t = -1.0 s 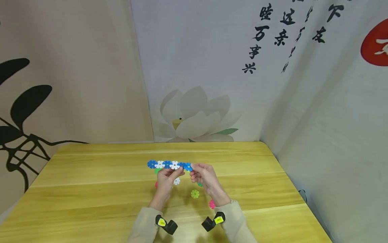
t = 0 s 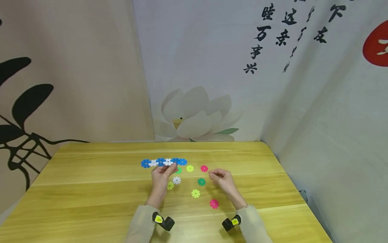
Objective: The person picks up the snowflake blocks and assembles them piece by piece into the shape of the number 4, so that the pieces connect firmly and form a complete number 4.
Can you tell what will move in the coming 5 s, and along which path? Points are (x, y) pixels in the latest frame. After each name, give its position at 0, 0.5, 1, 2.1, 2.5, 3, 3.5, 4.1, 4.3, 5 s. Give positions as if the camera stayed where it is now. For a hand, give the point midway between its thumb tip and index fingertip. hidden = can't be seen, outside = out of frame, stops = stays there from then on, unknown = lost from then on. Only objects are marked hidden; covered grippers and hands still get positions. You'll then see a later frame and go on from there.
pink snowflake block: (204, 168) (204, 168) (205, 168) (204, 169) (201, 164) (195, 163) (193, 163) (192, 165) stops
right hand: (206, 173) (204, 169) (202, 167) (202, 168) (199, 164) (194, 163) (191, 164) (190, 165) (190, 165) (188, 167)

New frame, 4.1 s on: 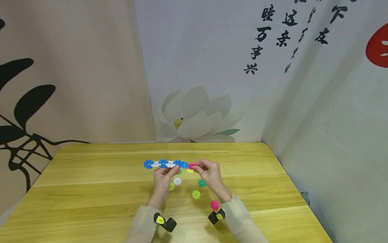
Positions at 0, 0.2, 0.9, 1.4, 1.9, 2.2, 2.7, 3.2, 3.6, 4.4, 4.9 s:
blue and white snowflake block chain: (163, 163) (163, 165) (163, 159) (160, 158) (162, 155) (164, 154) (167, 152) (164, 153) (162, 154) (163, 159) (174, 146)

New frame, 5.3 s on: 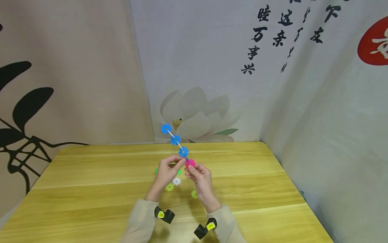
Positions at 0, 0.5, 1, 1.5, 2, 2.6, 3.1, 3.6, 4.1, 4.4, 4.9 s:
blue and white snowflake block chain: (175, 140) (177, 140) (187, 136) (187, 135) (183, 134) (181, 135) (182, 135) (183, 136) (185, 139) (188, 140) (191, 142)
blue snowflake block: (187, 159) (186, 160) (189, 158) (184, 156) (178, 155) (176, 155) (177, 156) (177, 157) (177, 158) (179, 158) (181, 160)
pink snowflake block: (190, 164) (188, 165) (190, 165) (184, 162) (177, 160) (175, 161) (175, 161) (175, 162) (175, 163) stops
pink snowflake block: (214, 204) (214, 204) (214, 204) (214, 204) (214, 204) (215, 203) (217, 206) (216, 206) (207, 188) (200, 173) (188, 166)
left hand: (182, 161) (180, 158) (184, 163) (179, 161) (173, 160) (170, 160) (170, 162) (170, 162) (170, 164) stops
right hand: (186, 166) (184, 168) (183, 166) (181, 169) (197, 181) (209, 205) (212, 207) (212, 207) (204, 190) (195, 175) (184, 167)

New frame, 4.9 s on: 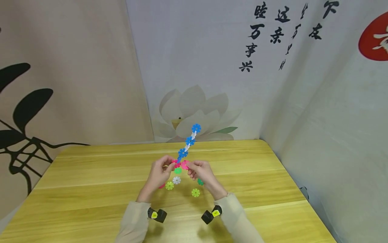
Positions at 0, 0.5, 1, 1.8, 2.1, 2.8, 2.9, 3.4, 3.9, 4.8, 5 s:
blue snowflake block: (179, 159) (179, 161) (179, 162) (174, 158) stops
pink snowflake block: (176, 164) (175, 164) (175, 166) (170, 162) (168, 161) stops
pink snowflake block: (185, 165) (182, 165) (182, 166) (178, 161) (175, 160) stops
dark green snowflake block: (200, 182) (200, 182) (200, 182) (200, 182) (200, 182) (201, 180) (202, 180) (194, 166) (186, 162) (182, 162) (182, 160)
left hand: (172, 164) (171, 163) (172, 165) (167, 162) stops
right hand: (183, 166) (181, 165) (180, 166) (188, 170) (196, 175) (199, 181) (199, 180) (192, 166) (185, 161) (183, 162) (182, 162)

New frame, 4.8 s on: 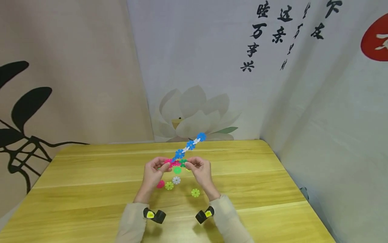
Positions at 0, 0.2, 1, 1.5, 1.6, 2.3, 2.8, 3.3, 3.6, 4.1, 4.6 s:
blue and white snowflake block chain: (190, 145) (188, 142) (183, 139) (183, 139) (183, 139) (183, 140) (185, 141) (188, 147) stops
yellow snowflake block: (195, 192) (195, 192) (195, 192) (195, 193) (195, 193) (190, 183) (191, 165) (190, 167) (191, 164) (188, 161) (185, 162)
right hand: (183, 162) (183, 162) (192, 193) (194, 193) (194, 193) (191, 185) (189, 164) (188, 166) (189, 163) (186, 161) (184, 161)

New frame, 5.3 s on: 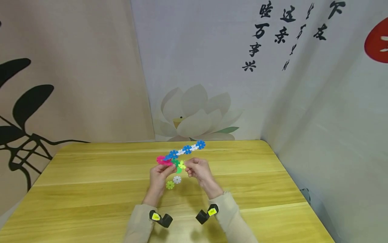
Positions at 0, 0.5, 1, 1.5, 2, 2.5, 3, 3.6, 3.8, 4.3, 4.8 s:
blue and white snowflake block chain: (187, 149) (184, 148) (181, 144) (177, 140) (177, 138) (175, 137) (174, 137) (175, 136) (175, 136) (176, 139) (178, 142)
blue snowflake block: (168, 157) (165, 156) (162, 152) (158, 150) (159, 150) (158, 150) (158, 149) (158, 147) (158, 147) (159, 151) (160, 153)
pink snowflake block: (161, 160) (158, 158) (154, 156) (151, 154) (152, 154) (151, 154) (151, 154) (151, 152) (151, 151) (152, 155) (154, 157)
pink snowflake block: (168, 162) (165, 161) (161, 158) (159, 156) (160, 155) (159, 155) (159, 155) (159, 152) (159, 152) (160, 156) (161, 158)
dark green snowflake block: (175, 162) (172, 160) (169, 156) (166, 153) (167, 153) (167, 153) (167, 153) (166, 151) (167, 151) (168, 155) (169, 156)
yellow snowflake block: (182, 165) (178, 163) (176, 159) (173, 155) (174, 154) (173, 154) (174, 153) (174, 151) (174, 151) (175, 155) (176, 158)
yellow snowflake block: (187, 165) (187, 165) (187, 165) (187, 165) (190, 166) (190, 167) (187, 158) (182, 152) (181, 151) (182, 154) (183, 156)
left hand: (172, 165) (169, 164) (165, 160) (163, 157) (163, 156) (162, 156) (162, 155) (163, 153) (163, 153) (165, 157) (165, 159)
right hand: (181, 164) (177, 163) (183, 160) (189, 165) (187, 167) (188, 166) (186, 157) (182, 151) (181, 151) (182, 155) (182, 157)

